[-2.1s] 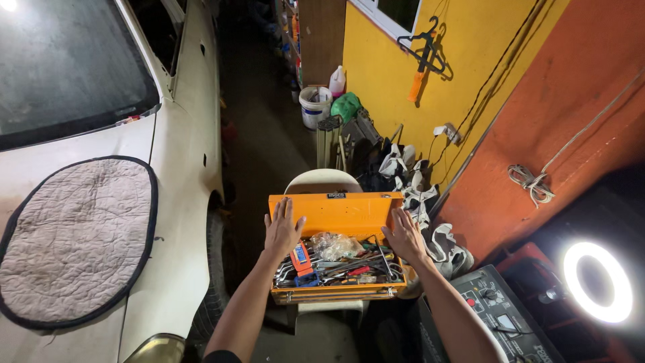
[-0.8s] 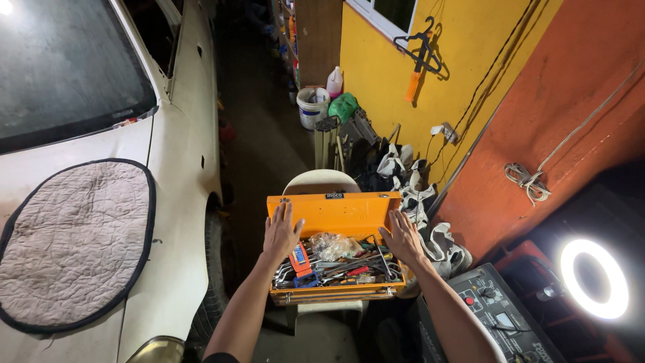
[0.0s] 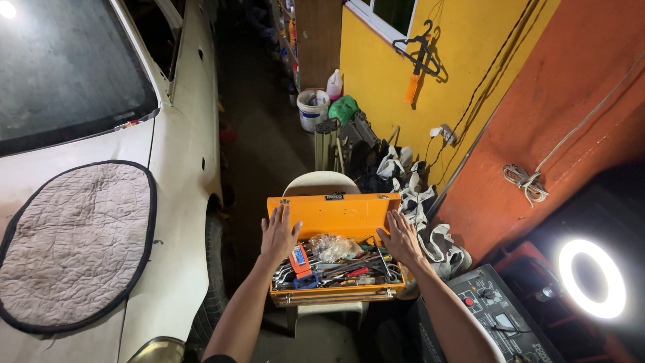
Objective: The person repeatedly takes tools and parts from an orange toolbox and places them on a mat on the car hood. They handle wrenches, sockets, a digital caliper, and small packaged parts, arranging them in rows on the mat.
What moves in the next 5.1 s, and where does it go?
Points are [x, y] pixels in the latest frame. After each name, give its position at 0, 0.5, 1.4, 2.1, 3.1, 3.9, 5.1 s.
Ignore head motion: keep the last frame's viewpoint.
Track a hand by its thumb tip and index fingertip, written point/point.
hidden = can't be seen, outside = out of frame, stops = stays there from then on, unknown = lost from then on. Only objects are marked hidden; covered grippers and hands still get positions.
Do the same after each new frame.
left hand: [300, 222]/[285, 204] [301, 223]/[286, 205] [299, 227]/[285, 209] [294, 278]/[284, 262] [282, 302]/[275, 311] [300, 278]/[298, 272] [315, 270]/[314, 269]
right hand: [379, 230]/[391, 211] [377, 229]/[389, 211] [378, 233]/[389, 214] [389, 287]/[392, 264] [350, 307]/[352, 309] [356, 277]/[359, 264] [343, 263]/[341, 262]

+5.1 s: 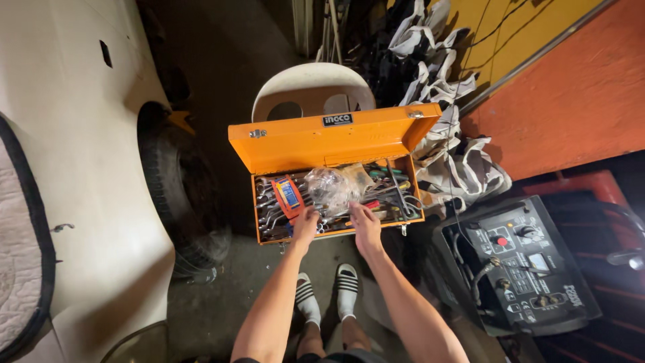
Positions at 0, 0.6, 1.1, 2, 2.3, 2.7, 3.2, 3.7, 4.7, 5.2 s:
clear plastic bag of metal parts: [330, 189] [341, 207] [354, 231] [338, 221] [312, 218] [206, 219] outside outside outside outside
left hand: [318, 211]/[316, 206] [325, 225]/[307, 200] [330, 225]/[333, 223] [332, 229]/[329, 213] [308, 224]/[310, 210] [195, 234]/[186, 218] outside outside outside outside
right hand: [357, 207]/[352, 204] [365, 229]/[361, 227] [378, 224]/[367, 217] [369, 241]/[351, 229] [336, 239]/[329, 220] [243, 209]/[265, 181] [40, 185]/[34, 161] outside outside outside

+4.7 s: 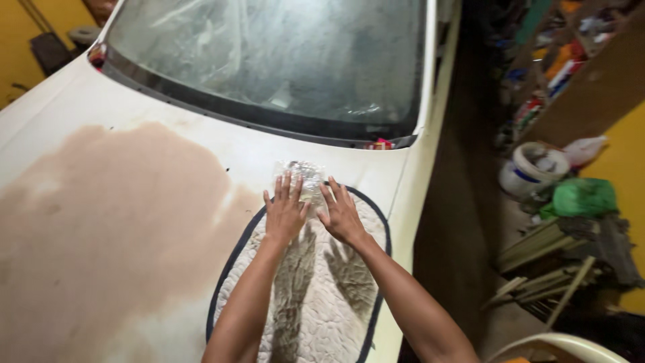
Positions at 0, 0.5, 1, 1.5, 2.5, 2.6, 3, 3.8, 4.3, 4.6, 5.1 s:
left hand: [309, 203]/[300, 177] [362, 229]/[349, 196] outside/[507, 335] outside outside outside outside outside outside outside outside
right hand: [318, 213]/[321, 184] [404, 254]/[425, 222] outside outside outside outside outside outside outside outside outside

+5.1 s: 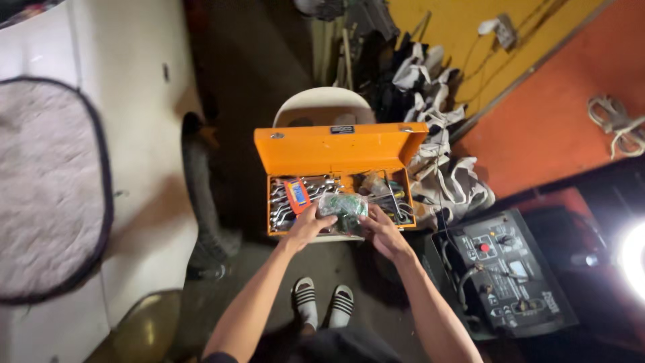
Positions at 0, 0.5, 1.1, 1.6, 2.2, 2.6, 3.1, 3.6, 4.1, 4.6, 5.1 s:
plastic bag of green parts: [343, 210] [276, 197] [103, 152] [58, 94] [54, 91] [30, 80] stops
left hand: [336, 218]/[333, 200] [268, 204]/[266, 199] [114, 161]/[118, 158] [63, 137]/[50, 121] [73, 146]/[54, 129] [58, 143]/[42, 129] [114, 130]/[99, 112] [278, 170]/[277, 154] [354, 186]/[359, 173] [368, 216]/[373, 215] [331, 206]/[332, 204]
right hand: [363, 217]/[358, 208] [293, 205]/[295, 189] [130, 164]/[141, 138] [100, 103]/[111, 90] [94, 99]/[98, 84] [113, 133]/[110, 113] [180, 144]/[181, 117] [317, 175]/[323, 156] [365, 187]/[359, 171] [369, 205]/[365, 210] [367, 202]/[371, 196]

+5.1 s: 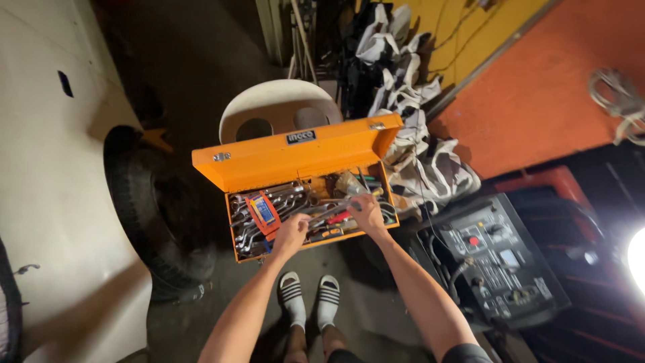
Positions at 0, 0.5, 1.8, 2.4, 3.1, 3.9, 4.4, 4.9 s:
small yellowish packet with a dark part: [350, 185] [341, 183] [361, 254] [225, 261] outside outside outside outside
left hand: [307, 221]/[308, 217] [301, 218]/[304, 213] [342, 249]/[340, 230] [233, 247]/[235, 233] outside [6, 197]/outside [15, 199]/outside [3, 181]/outside
right hand: [348, 208]/[353, 199] [335, 209]/[340, 195] [372, 232]/[367, 228] [253, 247]/[250, 231] outside [13, 108]/[11, 86] [11, 107]/[9, 79] [30, 177]/[33, 166]

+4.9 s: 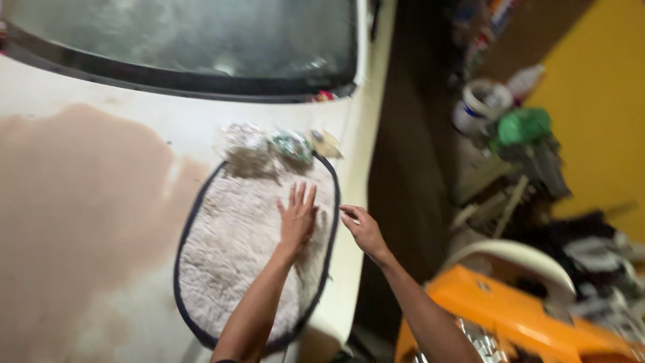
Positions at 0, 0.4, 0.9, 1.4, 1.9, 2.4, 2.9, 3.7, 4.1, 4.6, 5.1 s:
wrench set in orange holder: [448, 332] [448, 332] [448, 332] [448, 332] [448, 332] [448, 332] [448, 332] [448, 332] [440, 325] [436, 324] [445, 330]
left hand: [318, 208]/[313, 185] [409, 253]/[402, 226] outside/[579, 339] outside/[611, 345] outside [493, 344]/[485, 331] [425, 357]/[422, 354] outside/[414, 349] [420, 347]/[412, 343] [424, 342]/[419, 345] [428, 349]/[423, 345]
right hand: [343, 217]/[342, 208] [414, 267]/[404, 245] [593, 360]/[599, 324] outside outside/[578, 351] outside outside outside/[440, 348] [441, 355]/[438, 350] [433, 356]/[432, 350] outside/[442, 362]

